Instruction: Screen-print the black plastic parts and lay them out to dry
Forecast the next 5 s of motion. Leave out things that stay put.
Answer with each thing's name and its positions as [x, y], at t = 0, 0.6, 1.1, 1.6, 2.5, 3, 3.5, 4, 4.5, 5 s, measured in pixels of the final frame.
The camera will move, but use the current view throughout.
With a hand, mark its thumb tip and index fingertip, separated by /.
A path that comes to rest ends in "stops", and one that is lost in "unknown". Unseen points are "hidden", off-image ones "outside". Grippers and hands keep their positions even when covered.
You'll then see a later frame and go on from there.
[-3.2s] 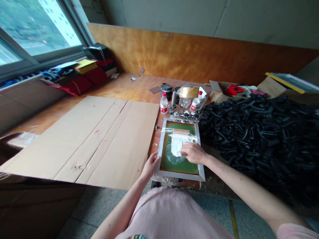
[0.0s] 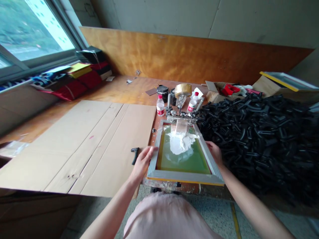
screen-printing frame with green mesh: [183, 152] [178, 151] [179, 152] [193, 123] [203, 115] [203, 115] [183, 153] [178, 152] [179, 153] [192, 129]
wooden squeegee: [182, 126] [180, 154] [183, 149] [183, 111] [183, 111] [183, 111] [183, 111] [179, 152] [183, 152] [183, 115]
black plastic handle part: hidden hidden hidden [180, 152] hidden hidden [131, 156] stops
left hand: [154, 149]/[157, 147] [158, 158]/[157, 153] [159, 157]/[156, 152] [150, 119]/[158, 118] unknown
right hand: [203, 143]/[200, 141] [183, 154]/[180, 155] [179, 154]/[177, 152] [194, 136]/[196, 138] [209, 147]/[208, 145] [179, 153]/[175, 150] [203, 141]/[199, 139] [180, 153]/[178, 153] [178, 155]/[175, 152] [197, 132]/[198, 135]

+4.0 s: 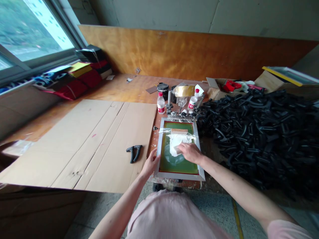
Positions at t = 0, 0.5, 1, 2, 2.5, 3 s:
screen-printing frame with green mesh: [179, 148] [179, 149] [192, 126] [197, 109] [197, 109] [181, 150]
wooden squeegee: [180, 148] [184, 148] [181, 128] stops
black plastic handle part: hidden hidden [181, 150] hidden hidden [127, 155]
black plastic handle part: hidden hidden hidden [222, 164] [177, 148] hidden
left hand: [160, 155]/[158, 149] [160, 155]/[158, 150] [149, 118]/[159, 119] unknown
right hand: [181, 150]/[179, 150] [179, 152]/[176, 149] [198, 129]/[199, 132] [227, 165]/[224, 165] [178, 149]/[174, 148] [202, 134]/[202, 127]

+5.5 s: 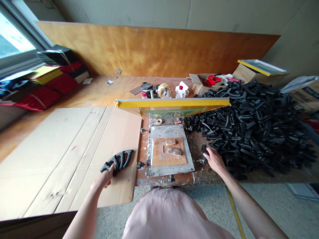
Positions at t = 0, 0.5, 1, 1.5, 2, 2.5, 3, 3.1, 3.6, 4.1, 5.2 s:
screen-printing frame with green mesh: [172, 107] [172, 107] [169, 148] [167, 149] [169, 148] [178, 122] [172, 118] stops
wooden squeegee: [164, 128] [164, 128] [164, 128] [168, 148] [171, 146] [167, 107] stops
black plastic handle part: [128, 157] [128, 157] [128, 157] [128, 157] [128, 157] [128, 157] [128, 157] [128, 157] [128, 157] [129, 155] [114, 122]
black plastic handle part: [121, 159] [121, 159] [121, 159] [121, 159] [121, 159] [121, 159] [121, 159] [121, 159] [121, 159] [121, 157] [108, 121]
black plastic handle part: [115, 163] [115, 163] [115, 163] [115, 163] [115, 163] [115, 163] [115, 163] [115, 163] [115, 163] [115, 159] [102, 122]
black plastic handle part: [106, 167] [107, 168] [107, 168] [107, 168] [107, 168] [107, 168] [107, 168] [107, 168] [107, 168] [108, 164] [95, 122]
black plastic handle part: [204, 149] [167, 148] hidden hidden hidden [171, 149] [152, 162] [137, 165] [101, 173] [101, 173] [90, 126]
black plastic handle part: hidden hidden hidden hidden hidden hidden hidden hidden [205, 124] [169, 149] hidden
left hand: [118, 164]/[114, 172] [126, 121]/[131, 121] [138, 152]/[144, 149] [149, 158]/[148, 153] [149, 158]/[148, 153] [128, 123]/[141, 121] [159, 158]/[165, 161] [141, 164]/[144, 167] [110, 167]/[112, 173] [130, 162]/[122, 160] [113, 129]/[110, 125]
right hand: [205, 155]/[203, 153] [169, 147]/[166, 143] [191, 134]/[188, 131] [172, 149]/[169, 149] [170, 151]/[166, 149] [184, 128]/[186, 132] [161, 159]/[163, 159] [167, 154]/[167, 155] [205, 127]/[206, 124] [173, 148]/[171, 147] unknown

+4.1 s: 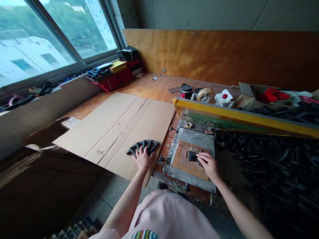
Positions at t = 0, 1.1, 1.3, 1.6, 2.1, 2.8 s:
screen-printing frame with green mesh: [237, 119] [237, 119] [237, 119] [237, 119] [237, 119] [199, 152]
black plastic handle part: [155, 146] [150, 113] [151, 104] [152, 102] stops
black plastic handle part: [149, 145] [146, 111] [147, 102] stops
black plastic handle part: [144, 144] [142, 110] [144, 101] stops
black plastic handle part: [138, 146] [138, 109] [140, 100] stops
black plastic handle part: [131, 151] [133, 111] [136, 102] stops
left hand: [153, 152]/[147, 147] [148, 119]/[146, 115] [149, 109]/[147, 106] [150, 105]/[148, 102] [151, 115]/[147, 113] [169, 138]/[174, 139]

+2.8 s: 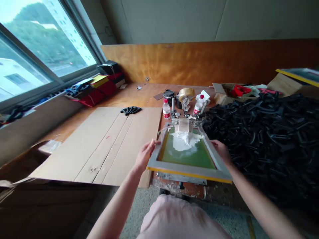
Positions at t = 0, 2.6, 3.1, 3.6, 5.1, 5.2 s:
screen-printing frame with green mesh: [186, 150] [188, 114] [198, 115] [184, 155] [190, 136] [196, 116]
black plastic handle part: hidden [226, 156] [179, 154] hidden [183, 154] [184, 154]
left hand: [154, 142]/[160, 142] [147, 158]/[142, 163] [151, 114]/[160, 119] [160, 155]/[160, 151] [152, 128]/[159, 128] [152, 118]/[161, 117]

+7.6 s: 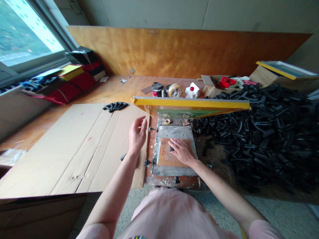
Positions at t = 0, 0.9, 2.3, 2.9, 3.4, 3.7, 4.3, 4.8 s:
screen-printing frame with green mesh: [189, 108] [180, 144] [177, 150] [193, 108] [193, 108] [193, 108] [193, 108] [176, 149]
black plastic handle part: [172, 148] hidden hidden [173, 148] hidden hidden hidden [121, 163]
black plastic handle part: hidden hidden hidden hidden hidden [200, 141] [173, 148] hidden
left hand: [145, 121]/[146, 119] [147, 141]/[152, 140] [151, 148]/[152, 144] [168, 150]/[172, 153] unknown
right hand: [173, 152]/[170, 142] [202, 137]/[200, 133] [183, 124]/[183, 114] [176, 152]/[177, 153] [205, 148]/[207, 149] [199, 144]/[201, 142] [173, 150]/[169, 143] [196, 132]/[196, 126]

